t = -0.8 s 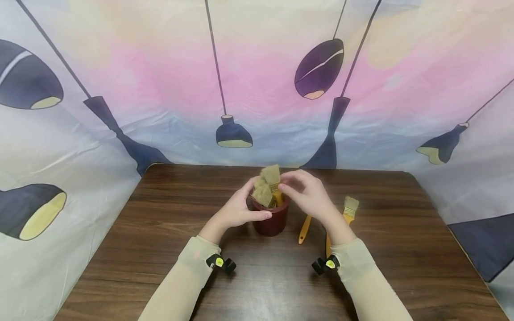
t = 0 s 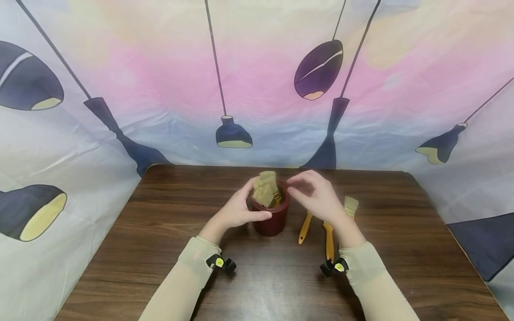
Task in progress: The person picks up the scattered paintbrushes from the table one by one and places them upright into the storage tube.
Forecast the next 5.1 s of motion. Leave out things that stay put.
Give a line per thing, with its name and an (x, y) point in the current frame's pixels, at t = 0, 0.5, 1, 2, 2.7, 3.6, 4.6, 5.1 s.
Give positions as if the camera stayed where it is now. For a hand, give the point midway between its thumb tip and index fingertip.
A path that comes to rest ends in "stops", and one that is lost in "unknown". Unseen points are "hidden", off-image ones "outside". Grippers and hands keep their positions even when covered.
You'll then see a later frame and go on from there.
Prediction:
yellow-handled paintbrush: (349, 215) (349, 215) (347, 222) (354, 221) (355, 213) (325, 170) (279, 181) (279, 193)
right hand: (283, 187) (325, 195) (343, 212) (348, 221) (348, 212) (316, 167) (271, 181) (272, 188)

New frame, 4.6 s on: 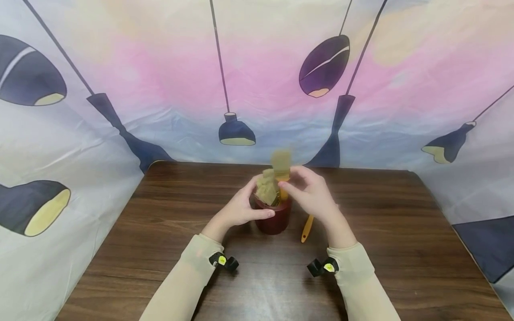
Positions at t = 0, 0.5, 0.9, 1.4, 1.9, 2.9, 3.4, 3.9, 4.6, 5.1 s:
yellow-handled paintbrush: (283, 180) (282, 191) stops
yellow-handled paintbrush: (333, 236) (333, 236) (333, 236) (333, 236) (331, 234) (334, 234) (336, 232) (341, 227) (334, 194) (317, 165)
right hand: (274, 179) (276, 186) (275, 191) (291, 186) (325, 208) (329, 232) (331, 231) (336, 225) (327, 191) (305, 166)

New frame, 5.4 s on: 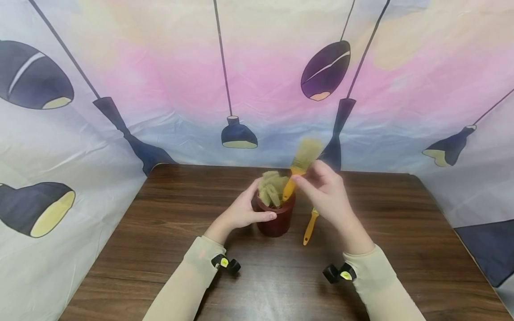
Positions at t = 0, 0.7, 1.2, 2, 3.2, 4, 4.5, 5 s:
yellow-handled paintbrush: (299, 171) (283, 191) (282, 196) hidden hidden hidden hidden hidden
narrow yellow-handled paintbrush: (313, 220) (313, 220) (313, 220) (313, 220) (315, 219) (329, 217) (333, 197) (319, 168)
right hand: (290, 176) (276, 192) (277, 190) (291, 192) (311, 216) (321, 215) (324, 195) (305, 175)

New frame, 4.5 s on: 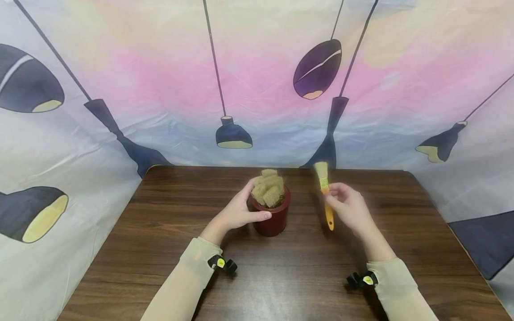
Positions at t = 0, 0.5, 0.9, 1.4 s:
narrow yellow-handled paintbrush: (326, 195) (308, 168) (283, 179) (278, 194)
right hand: (319, 194) (299, 174) (276, 185) (273, 198)

